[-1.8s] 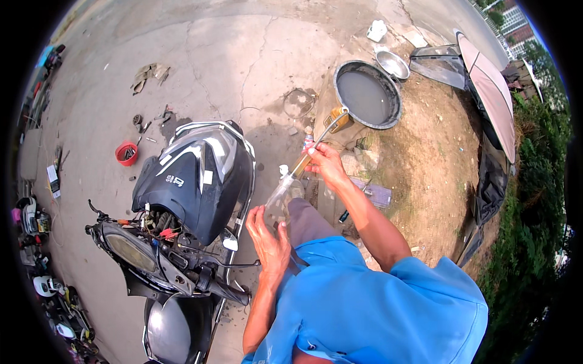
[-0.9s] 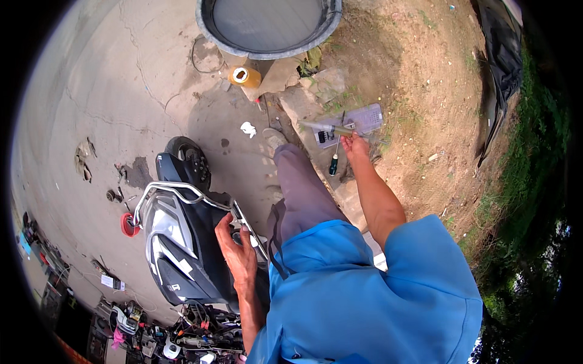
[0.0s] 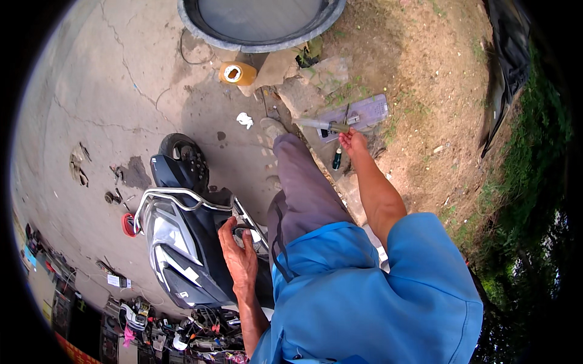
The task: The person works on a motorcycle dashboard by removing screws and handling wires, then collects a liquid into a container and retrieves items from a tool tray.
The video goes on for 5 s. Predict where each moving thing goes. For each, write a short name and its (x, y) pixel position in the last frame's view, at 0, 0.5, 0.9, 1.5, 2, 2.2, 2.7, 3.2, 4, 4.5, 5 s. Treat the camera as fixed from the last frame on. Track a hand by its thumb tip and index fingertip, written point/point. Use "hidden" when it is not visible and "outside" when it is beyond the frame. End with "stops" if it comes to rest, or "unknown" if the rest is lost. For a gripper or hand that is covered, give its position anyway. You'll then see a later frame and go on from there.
large syringe with tube: (330, 126) (331, 129) (331, 129) (312, 147) stops
left hand: (246, 231)/(234, 219) (247, 230)/(235, 218) (246, 230)/(234, 217) (247, 236)/(230, 224) (204, 258)/(182, 253) (181, 257)/(162, 255) (144, 247)/(135, 249) (94, 209)/(92, 216) (94, 225)/(99, 236) (85, 215)/(95, 225) (75, 166)/(87, 171)
right hand: (351, 128)/(345, 129) (351, 126)/(347, 129) (352, 124)/(349, 130) (370, 128)/(368, 139) (378, 108)/(380, 119) (388, 73)/(390, 86) outside unknown

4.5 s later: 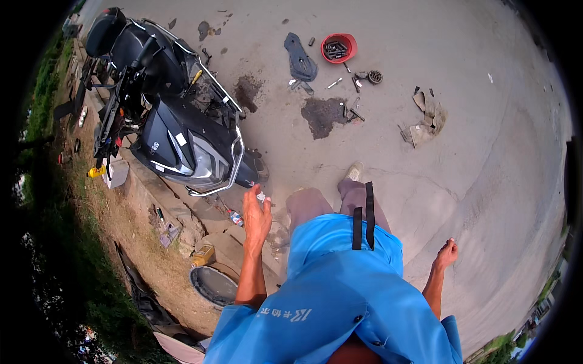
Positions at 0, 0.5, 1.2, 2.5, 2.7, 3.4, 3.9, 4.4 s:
left hand: (267, 200)/(258, 187) (276, 240)/(266, 230) (280, 250)/(270, 243) (360, 273)/(359, 271) (358, 274)/(357, 271) (367, 274)/(365, 271) (358, 275)/(357, 272) (332, 282)/(330, 280)
right hand: (452, 238)/(447, 245) (450, 199)/(447, 207) (447, 208)/(444, 215) (336, 123)/(356, 123) (327, 129)/(350, 121) (370, 128)/(389, 128) (384, 149)/(401, 150) (398, 168)/(410, 170)

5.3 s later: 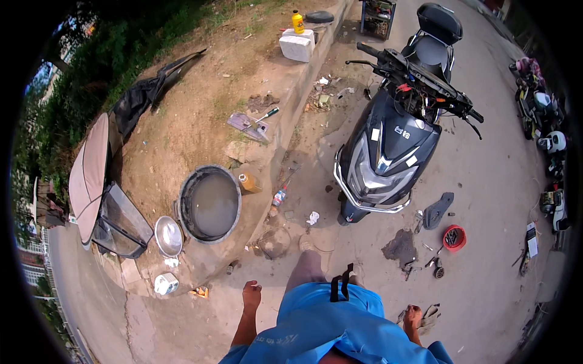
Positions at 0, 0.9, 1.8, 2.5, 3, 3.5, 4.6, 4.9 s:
left hand: (263, 285)/(259, 281) (248, 139)/(247, 131) (268, 47)/(267, 43) (295, 18)/(293, 15) (298, 22)/(297, 17) (298, 26)/(296, 21) (297, 23)/(291, 23) (303, 30)/(298, 32)
right hand: (413, 307)/(411, 309) (387, 140)/(390, 139) (334, 17)/(339, 14) (306, 30)/(310, 26) (319, 37)/(324, 34) (303, 36)/(306, 28) (310, 36)/(304, 29) (322, 46)/(326, 46)

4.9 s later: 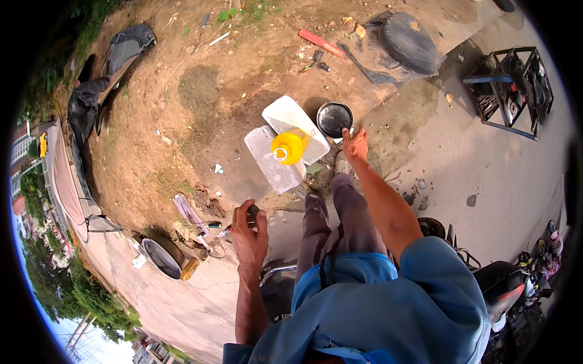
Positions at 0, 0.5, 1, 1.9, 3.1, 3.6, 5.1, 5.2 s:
black bottle cap: (252, 213) (279, 223) (319, 192) hidden hidden hidden hidden hidden
metal pot with spout: (334, 120) (348, 127) (370, 143) (352, 165) (345, 148) stops
left hand: (261, 214)/(254, 202) (285, 225)/(286, 216) (331, 179)/(339, 191) (307, 180)/(321, 199) (305, 173)/(313, 186) (307, 172)/(316, 185) unknown
right hand: (343, 130)/(357, 124) (363, 129)/(367, 109) (393, 123)/(381, 96) (356, 127)/(341, 111) (320, 115)/(322, 110) (321, 112)/(322, 109) (317, 111)/(326, 109) (315, 112)/(326, 110)

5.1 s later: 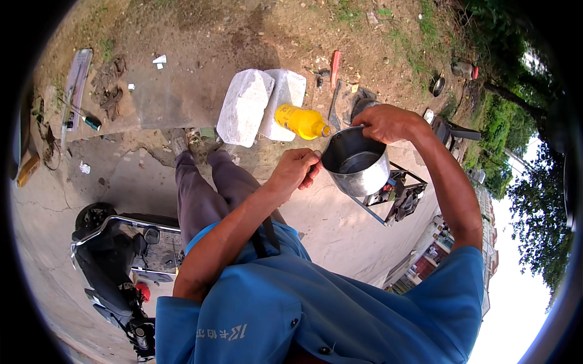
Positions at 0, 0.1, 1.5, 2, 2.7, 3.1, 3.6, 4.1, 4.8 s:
yellow plastic bottle: (301, 122) (301, 122) (301, 122) (301, 122) (301, 122) (301, 122) (300, 114) (256, 91) (199, 67)
black bottle cap: hidden hidden (306, 167) (298, 165) (288, 153) hidden hidden hidden hidden
metal pot with spout: (356, 161) (356, 161) (357, 155) (357, 155) (354, 155) (371, 174) (341, 188) (337, 180) (334, 218)
right hand: (366, 133)/(359, 132) (366, 133)/(359, 132) (361, 125)/(357, 126) (363, 124)/(358, 127) (363, 126)/(357, 128) (391, 164)/(380, 151) (359, 191)/(357, 178) (347, 192)/(349, 179) (337, 240)/(340, 232)

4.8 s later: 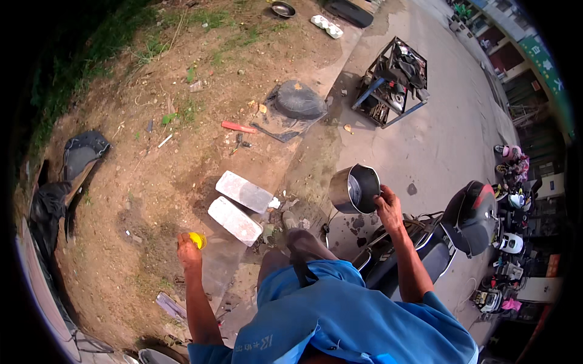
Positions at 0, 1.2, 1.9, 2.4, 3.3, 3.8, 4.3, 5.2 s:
metal pot with spout: (354, 189) (396, 127) (391, 87) (351, 69) (367, 66) stops
bunch of dark rags: (407, 75) (407, 75) (407, 75) (407, 75) (396, 84) (394, 85) (395, 82) (428, 83)
left hand: (195, 244)/(189, 235) (343, 124)/(336, 126) (379, 85)/(372, 88) (349, 66)/(342, 70) (372, 59)/(364, 70) stops
right hand: (377, 198)/(374, 188) (407, 141)/(407, 134) (407, 96)/(408, 94) (410, 95)/(416, 89) (389, 90)/(388, 84) (389, 94)/(389, 89) (393, 90)/(388, 80) (435, 89)/(436, 90)

